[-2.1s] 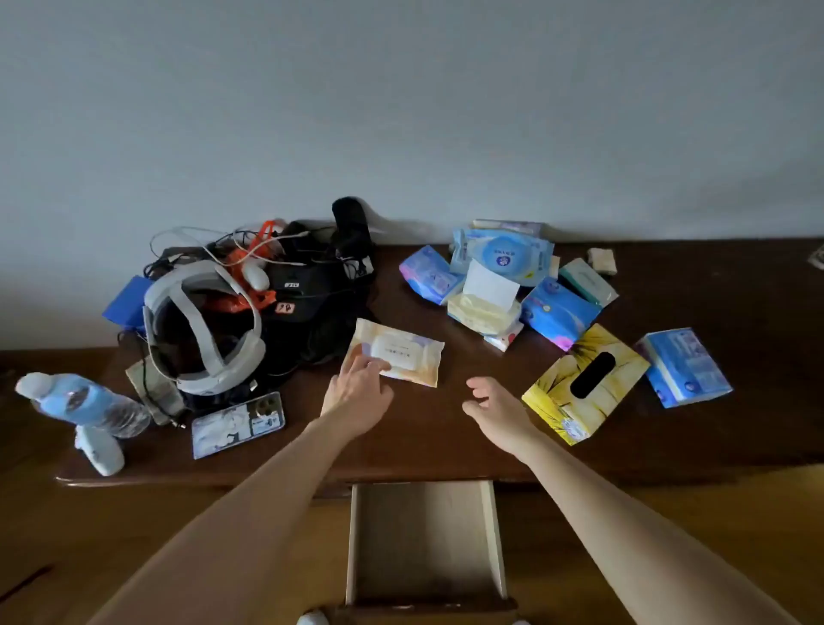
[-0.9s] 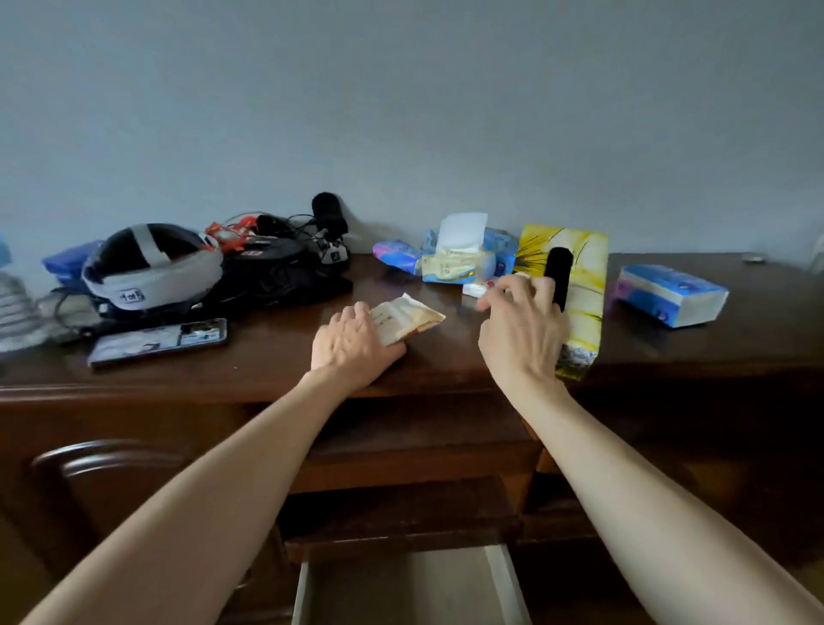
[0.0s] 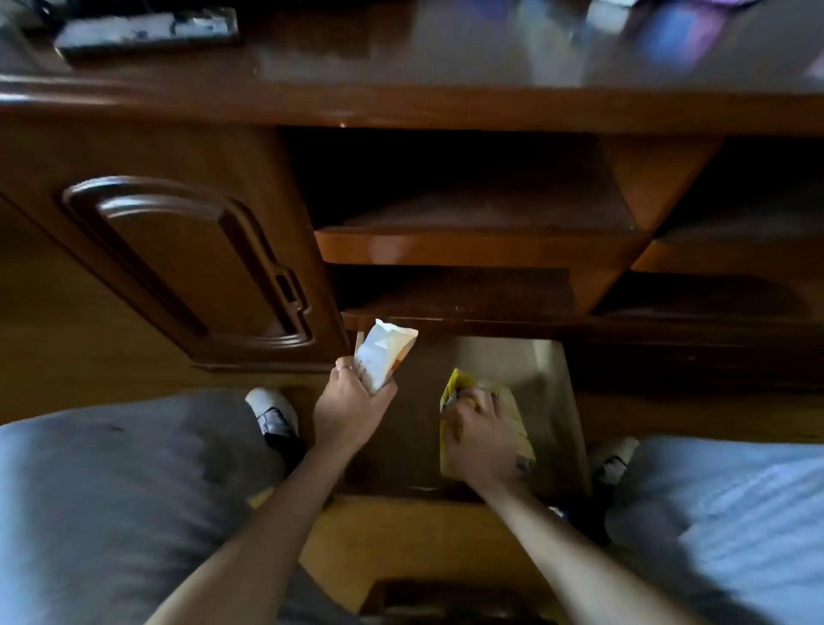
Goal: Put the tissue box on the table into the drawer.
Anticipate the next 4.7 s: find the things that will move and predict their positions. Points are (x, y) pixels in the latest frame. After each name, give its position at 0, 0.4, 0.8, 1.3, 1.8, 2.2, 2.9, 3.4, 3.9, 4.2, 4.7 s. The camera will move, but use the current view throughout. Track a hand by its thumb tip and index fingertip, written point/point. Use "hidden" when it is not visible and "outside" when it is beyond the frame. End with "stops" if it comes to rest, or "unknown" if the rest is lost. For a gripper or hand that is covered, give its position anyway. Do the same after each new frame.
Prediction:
yellow floral tissue box: (487, 419) (404, 399) (404, 411) (384, 422) (409, 413) stops
cream wet wipe pack: (382, 354) (332, 384) (314, 394) (326, 395) (370, 401) (485, 397) (479, 421) (486, 446) (521, 448) stops
left hand: (389, 376)/(357, 364) (351, 398)/(314, 400) (335, 413)/(307, 416) (343, 415)/(316, 417) (399, 415)/(345, 388) (404, 403)/(403, 390) (404, 458)/(422, 413) (419, 457)/(422, 416) (407, 453)/(423, 410) (431, 434)/(427, 387) (532, 36)/(532, 40)
right hand: (450, 426)/(449, 416) (401, 422)/(405, 398) (414, 431)/(438, 399) (392, 450)/(413, 457) (415, 393)/(417, 394) (485, 397)/(492, 388) (493, 450)/(507, 391) (478, 438)/(483, 400) (533, 449)/(536, 418) (533, 433)/(531, 412) (717, 89)/(702, 72)

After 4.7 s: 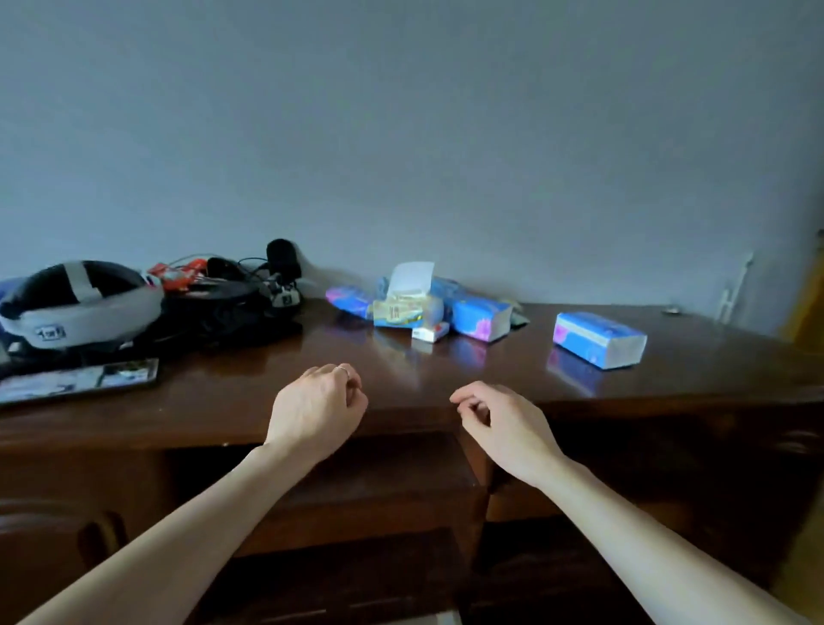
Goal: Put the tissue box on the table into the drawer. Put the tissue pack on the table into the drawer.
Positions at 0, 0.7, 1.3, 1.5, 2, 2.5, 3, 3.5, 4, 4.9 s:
blue tissue pack: (480, 318) (464, 307) (471, 311) (477, 310) (475, 370) outside outside outside outside outside
pale yellow open tissue pack: (407, 308) (407, 308) (412, 310) (414, 315) (407, 365) outside outside outside outside outside
left hand: (354, 390)/(356, 390) (397, 340)/(381, 316) (406, 329)/(401, 324) (401, 334)/(396, 328) (395, 403)/(396, 392) outside outside outside outside outside
right hand: (465, 412)/(455, 403) (458, 324)/(481, 305) (458, 326)/(497, 310) (466, 331)/(508, 314) (440, 392)/(515, 370) outside outside outside outside outside

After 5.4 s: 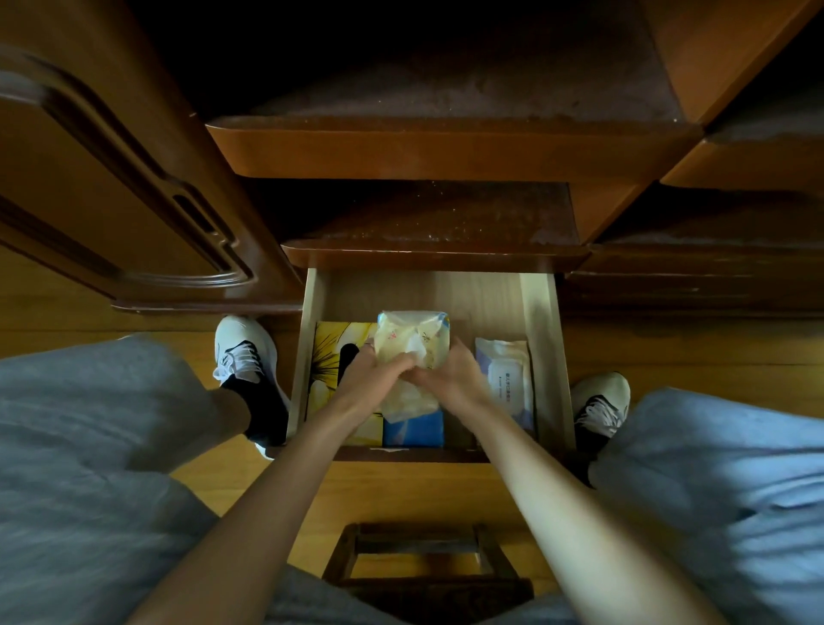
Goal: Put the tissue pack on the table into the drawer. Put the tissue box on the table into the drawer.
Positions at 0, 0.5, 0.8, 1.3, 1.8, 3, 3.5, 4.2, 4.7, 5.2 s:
pale yellow open tissue pack: (412, 358) (420, 354) (441, 322) (410, 321) (418, 329) (418, 329) (418, 329) (418, 329) (410, 328) (403, 326)
blue tissue pack with white ends: outside outside outside outside outside outside outside outside (384, 317) (304, 332)
small red and white pocket tissue pack: outside outside outside outside outside outside outside outside (384, 164) (250, 358)
left hand: (416, 360)/(408, 347) (418, 339)/(395, 338) (367, 340)/(353, 331) (370, 351)/(364, 337) (389, 300)/(389, 284) outside outside unknown
right hand: (394, 365)/(417, 342) (417, 362)/(429, 345) (442, 327)/(462, 322) (410, 319)/(442, 323) (468, 302)/(472, 295) outside outside outside (379, 394)/(437, 301) (393, 333)/(406, 317)

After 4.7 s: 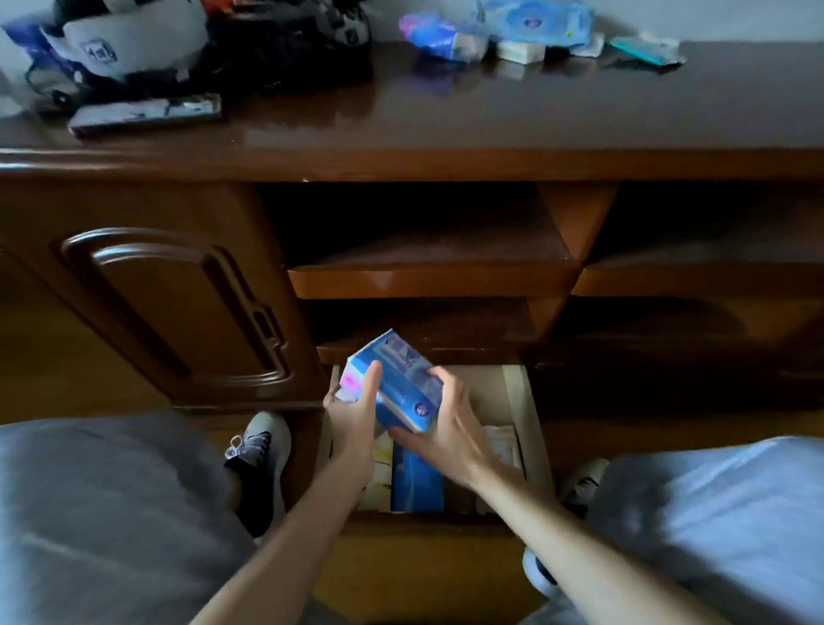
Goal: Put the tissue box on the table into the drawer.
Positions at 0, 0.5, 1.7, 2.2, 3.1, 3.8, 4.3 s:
pale yellow open tissue pack: (414, 408) (407, 406) (384, 392) (374, 392) (377, 390) (483, 387) (472, 390)
blue tissue pack with white ends: (393, 381) (333, 406) (301, 414) (303, 408) (345, 412) (370, 395) (362, 402)
small red and white pocket tissue pack: (393, 285) (290, 428) (262, 441) (262, 434) (302, 428) (328, 409) (319, 415)
left hand: (383, 362)/(354, 377) (324, 392)/(302, 407) (293, 402)/(261, 422) (294, 398)/(260, 417) (337, 396)/(302, 404) (362, 382)/(328, 388) (354, 388)/(321, 395)
right hand: (389, 431)/(428, 368) (400, 408)/(410, 398) (400, 377)/(414, 372) (385, 390)/(410, 386) (401, 397)/(399, 398) (483, 418)/(488, 415) (474, 412)/(484, 416)

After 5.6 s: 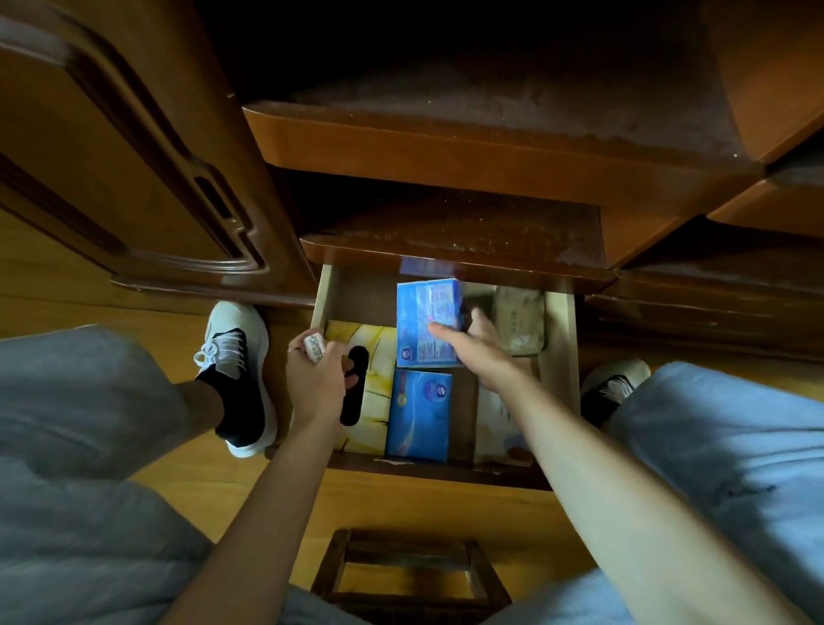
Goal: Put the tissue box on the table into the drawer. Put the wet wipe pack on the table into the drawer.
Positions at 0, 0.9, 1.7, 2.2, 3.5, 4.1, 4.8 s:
small red and white pocket tissue pack: (315, 347) (319, 347) (355, 327) hidden hidden hidden hidden
left hand: (337, 343)/(321, 329) (336, 345)/(327, 337) (371, 340)/(338, 303) (370, 313)/(380, 298) (439, 177)/(462, 158) outside outside
right hand: (429, 322)/(457, 313) (436, 341)/(482, 323) (413, 336)/(437, 297) (418, 340)/(444, 301) (528, 276)/(500, 267) outside outside

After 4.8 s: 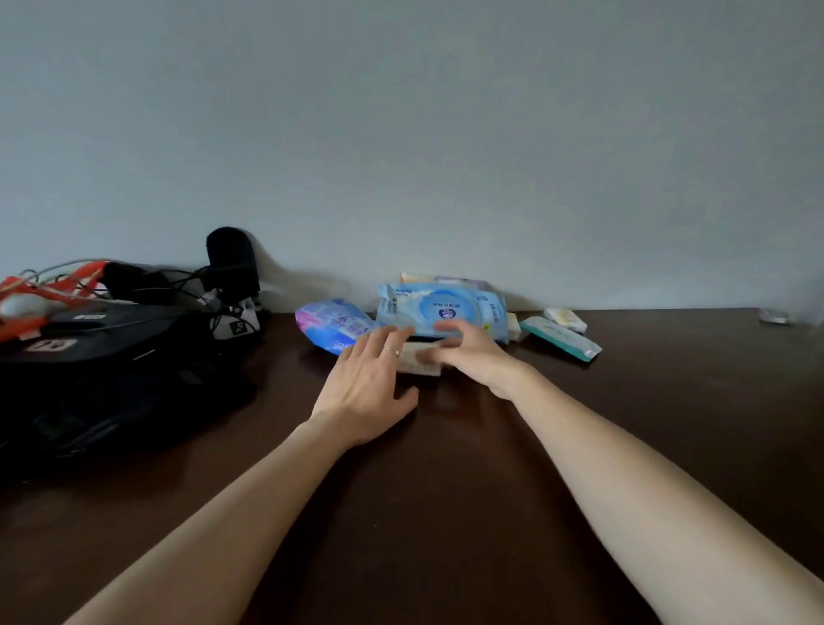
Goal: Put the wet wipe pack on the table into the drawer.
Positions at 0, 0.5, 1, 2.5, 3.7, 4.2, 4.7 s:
small cream pocket tissue pack: (418, 360) (445, 379) (433, 373) outside outside outside hidden
light blue wet wipe pack: (442, 311) (437, 320) (454, 357) outside outside outside outside
left hand: (415, 387)/(406, 328) (433, 388)/(440, 356) (428, 382)/(415, 378) outside outside outside outside
right hand: (415, 350)/(431, 329) (456, 333)/(486, 315) (505, 356)/(518, 354) outside outside outside outside

